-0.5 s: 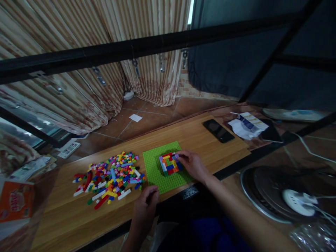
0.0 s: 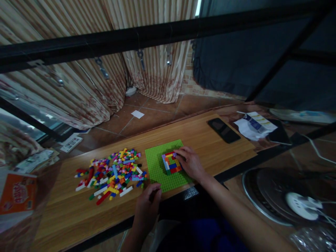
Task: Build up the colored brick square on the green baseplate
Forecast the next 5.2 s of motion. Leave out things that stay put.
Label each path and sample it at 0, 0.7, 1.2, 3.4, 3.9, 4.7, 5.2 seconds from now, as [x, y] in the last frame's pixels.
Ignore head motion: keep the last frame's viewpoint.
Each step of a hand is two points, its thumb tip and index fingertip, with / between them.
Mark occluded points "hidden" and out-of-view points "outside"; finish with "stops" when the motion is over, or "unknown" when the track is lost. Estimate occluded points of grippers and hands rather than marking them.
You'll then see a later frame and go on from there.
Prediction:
long white brick: [126, 191] [126, 191] [126, 191] [124, 193] [138, 190] [168, 183] [182, 153]
right hand: [177, 156]/[172, 152] [173, 151]/[170, 153] [172, 152]/[171, 155] [130, 189]/[131, 189] [133, 180]/[134, 179] [169, 188]/[163, 187] [184, 155]/[182, 153]

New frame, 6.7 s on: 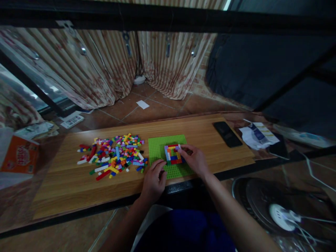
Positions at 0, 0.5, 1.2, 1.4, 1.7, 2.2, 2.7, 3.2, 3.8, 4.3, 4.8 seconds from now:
light blue brick: hidden hidden hidden hidden hidden hidden [163, 166] [176, 167] [187, 151] [183, 150] [182, 150]
left hand: [165, 172]/[168, 164] [164, 172]/[167, 164] [163, 172]/[167, 164] [164, 173]/[168, 165] [134, 162]/[136, 154] [119, 151]/[113, 148] [164, 171]/[165, 164] [177, 178]/[178, 167] [158, 172]/[159, 167] stops
right hand: [180, 150]/[180, 147] [180, 144]/[177, 145] [179, 145]/[176, 144] [179, 146]/[176, 144] [188, 145]/[185, 143] [196, 156]/[193, 154] [173, 168]/[170, 164] [177, 169]/[174, 167] [187, 153]/[185, 151] [183, 152]/[182, 150] [184, 151]/[181, 150]

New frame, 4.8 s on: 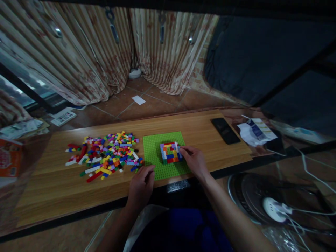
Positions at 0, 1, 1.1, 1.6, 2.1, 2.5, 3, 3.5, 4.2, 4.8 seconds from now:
left hand: [153, 173]/[156, 169] [143, 180]/[146, 175] [135, 183]/[138, 178] [129, 184]/[134, 178] [129, 184]/[134, 180] [129, 183]/[134, 179] [129, 183]/[134, 180] [91, 173]/[94, 167] [98, 158]/[101, 158] [95, 153]/[94, 153]
right hand: [180, 149]/[178, 149] [184, 149]/[181, 149] [179, 153]/[176, 151] [142, 165]/[138, 167] [131, 158]/[128, 158] [134, 167]/[129, 168] [134, 187]/[128, 187] [134, 187]/[129, 189] [133, 187]/[131, 187] [133, 187]/[132, 187]

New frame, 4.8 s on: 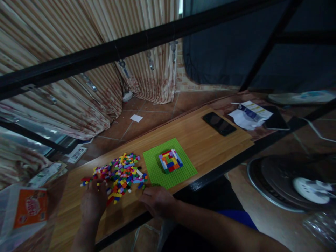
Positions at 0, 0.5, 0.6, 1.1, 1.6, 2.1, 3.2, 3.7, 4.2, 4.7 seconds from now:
small lilac brick: hidden hidden hidden hidden hidden [151, 183] [174, 151] stops
left hand: [104, 182]/[104, 182] [106, 184]/[106, 181] [106, 185]/[108, 179] [113, 185]/[118, 178] [126, 184]/[128, 180] [152, 186]/[153, 182] [152, 188]/[155, 185] stops
right hand: [143, 205]/[142, 205] [143, 204]/[141, 205] [144, 204]/[141, 206] [144, 204]/[141, 205] [143, 205]/[142, 206] [150, 183]/[148, 179] [172, 151]/[173, 150] [171, 150]/[173, 150] [172, 151]/[172, 152] [177, 145]/[177, 148]

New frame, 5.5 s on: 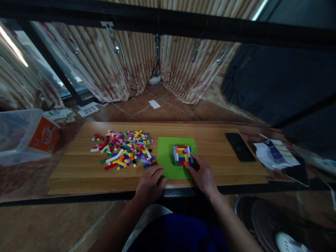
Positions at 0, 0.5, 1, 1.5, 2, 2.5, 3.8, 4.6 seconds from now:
left hand: [164, 178]/[166, 173] [164, 182]/[167, 179] [163, 188]/[165, 189] [133, 178]/[136, 176] [132, 165]/[132, 153] [123, 166]/[125, 162] [122, 165]/[123, 161] [101, 164]/[99, 157]
right hand: [187, 165]/[189, 154] [185, 164]/[187, 154] [156, 164]/[152, 164] [146, 161]/[144, 161] [138, 159]/[134, 156] [144, 156]/[141, 153] [137, 158]/[134, 156] [151, 153]/[149, 149]

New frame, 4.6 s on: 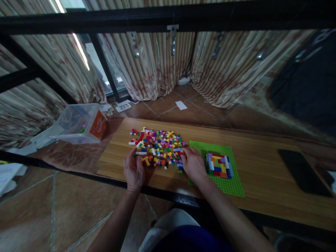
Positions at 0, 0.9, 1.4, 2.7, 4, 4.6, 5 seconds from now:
small orange brick: hidden hidden hidden [240, 165] [225, 157] stops
left hand: [139, 156]/[137, 149] [146, 159]/[143, 149] [151, 160]/[153, 154] stops
right hand: [183, 155]/[180, 150] [187, 168]/[185, 159] [173, 164]/[168, 157] [240, 169]/[235, 163] [226, 157]/[230, 151] [223, 157]/[226, 151] [243, 158]/[239, 154]

